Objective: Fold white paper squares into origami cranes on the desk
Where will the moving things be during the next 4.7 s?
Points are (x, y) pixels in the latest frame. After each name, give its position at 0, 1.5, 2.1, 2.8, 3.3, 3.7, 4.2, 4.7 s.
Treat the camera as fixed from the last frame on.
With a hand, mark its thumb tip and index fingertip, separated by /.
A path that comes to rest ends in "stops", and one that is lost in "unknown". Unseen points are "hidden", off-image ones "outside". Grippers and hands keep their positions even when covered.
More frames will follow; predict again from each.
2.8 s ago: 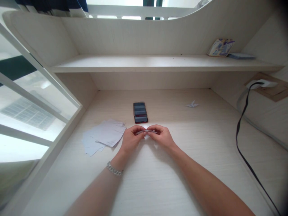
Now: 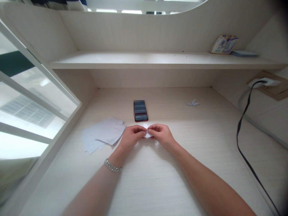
left hand: (147, 133)/(147, 131) (147, 131)/(146, 127) (144, 129)/(144, 125) (145, 130)/(144, 126) (145, 131)/(143, 126) (146, 132)/(145, 127) (145, 131)/(144, 126) (144, 129)/(143, 124)
right hand: (149, 131)/(148, 131) (149, 130)/(148, 129) (148, 131)/(149, 128) (150, 129)/(149, 127) (150, 128)/(149, 127) (149, 130)/(149, 127) (149, 130)/(149, 127) (152, 125)/(150, 124)

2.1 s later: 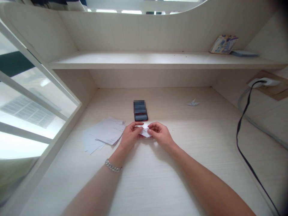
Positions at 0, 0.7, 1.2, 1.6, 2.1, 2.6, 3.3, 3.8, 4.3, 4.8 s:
right hand: (148, 131)/(148, 128) (150, 129)/(149, 127) (150, 128)/(149, 127) (149, 130)/(148, 127) (149, 130)/(149, 127) (152, 125)/(150, 124) (149, 130)/(149, 125) (150, 128)/(149, 125) (149, 130)/(149, 125) (149, 130)/(149, 125)

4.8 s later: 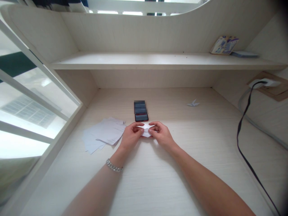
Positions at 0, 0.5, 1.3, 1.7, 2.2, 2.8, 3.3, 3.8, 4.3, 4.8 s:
left hand: (144, 130)/(144, 126) (147, 132)/(146, 127) (148, 134)/(146, 129) (145, 133)/(144, 128) (144, 133)/(145, 129) (144, 128)/(144, 125) (144, 127)/(142, 123) (147, 132)/(146, 130) (146, 133)/(147, 132) (145, 132)/(145, 130)
right hand: (150, 131)/(149, 126) (150, 132)/(149, 127) (150, 135)/(148, 130) (151, 134)/(149, 129) (152, 133)/(150, 128) (150, 129)/(147, 126) (151, 127)/(150, 126) (149, 131)/(149, 130) stops

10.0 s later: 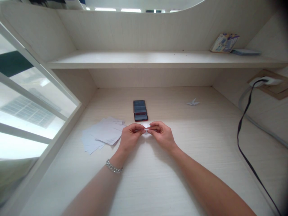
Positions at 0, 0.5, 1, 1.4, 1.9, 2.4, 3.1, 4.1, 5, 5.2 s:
left hand: (146, 131)/(144, 129) (143, 129)/(144, 125) (146, 131)/(144, 128) (144, 129)/(140, 126) (145, 132)/(144, 128) (146, 131)/(146, 130) (144, 130)/(145, 131) (144, 131)/(145, 131) (145, 132)/(141, 120) (147, 133)/(145, 128)
right hand: (149, 131)/(150, 126) (148, 130)/(150, 127) (148, 131)/(149, 128) (149, 130)/(150, 125) (149, 131)/(150, 127) (151, 130)/(150, 127) (152, 132)/(148, 132) (150, 131)/(150, 132) (147, 131)/(147, 132) (148, 129)/(148, 130)

